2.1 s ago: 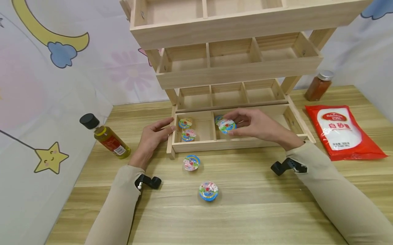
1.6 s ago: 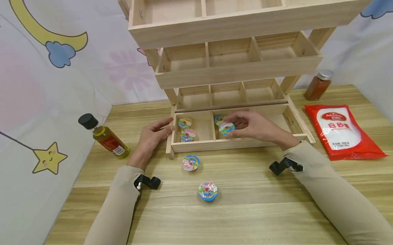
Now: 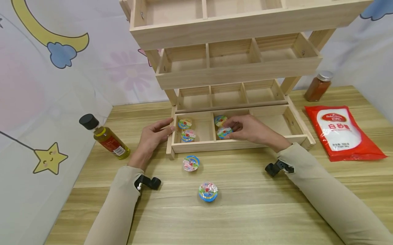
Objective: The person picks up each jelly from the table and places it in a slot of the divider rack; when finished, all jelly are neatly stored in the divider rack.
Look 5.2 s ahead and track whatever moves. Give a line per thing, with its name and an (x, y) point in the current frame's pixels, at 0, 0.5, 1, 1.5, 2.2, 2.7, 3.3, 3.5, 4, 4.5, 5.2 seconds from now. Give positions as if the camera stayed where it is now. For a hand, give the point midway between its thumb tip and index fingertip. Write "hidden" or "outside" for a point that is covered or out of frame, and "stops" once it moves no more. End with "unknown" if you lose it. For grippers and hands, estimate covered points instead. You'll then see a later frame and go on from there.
jelly cup with pink-blue lid: (191, 163) (191, 163) (191, 163) (191, 163) (191, 163) (191, 163) (191, 163) (191, 163) (192, 163) (199, 153) (229, 128)
right hand: (221, 132) (221, 132) (222, 131) (223, 128) (204, 139) (190, 152) (185, 162) (185, 164) (186, 165) (193, 155) (223, 129)

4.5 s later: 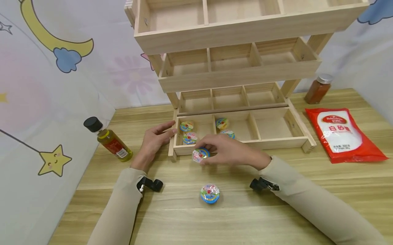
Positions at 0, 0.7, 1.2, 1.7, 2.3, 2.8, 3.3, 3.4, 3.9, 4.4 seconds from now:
jelly cup with pink-blue lid: (201, 155) (230, 129) (245, 119) (254, 115) (262, 114) (263, 117) (263, 119) stops
right hand: (195, 157) (224, 131) (238, 119) (246, 116) (253, 114) (255, 117) (256, 118) (255, 119) (255, 120) (257, 115)

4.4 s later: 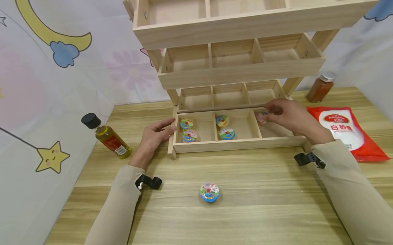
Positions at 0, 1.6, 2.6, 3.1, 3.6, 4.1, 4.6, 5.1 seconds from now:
jelly cup with multicolored lid: (209, 192) (209, 192) (209, 192) (209, 193) (208, 193) (210, 194) (215, 177) (239, 142)
right hand: (258, 113) (211, 169) (206, 192) (206, 192) (205, 193) (207, 193) (212, 178) (236, 144)

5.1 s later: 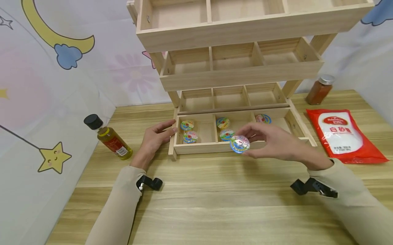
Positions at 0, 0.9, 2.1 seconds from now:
jelly cup with multicolored lid: (239, 144) (268, 123) (267, 129)
right hand: (236, 145) (264, 123) (264, 129)

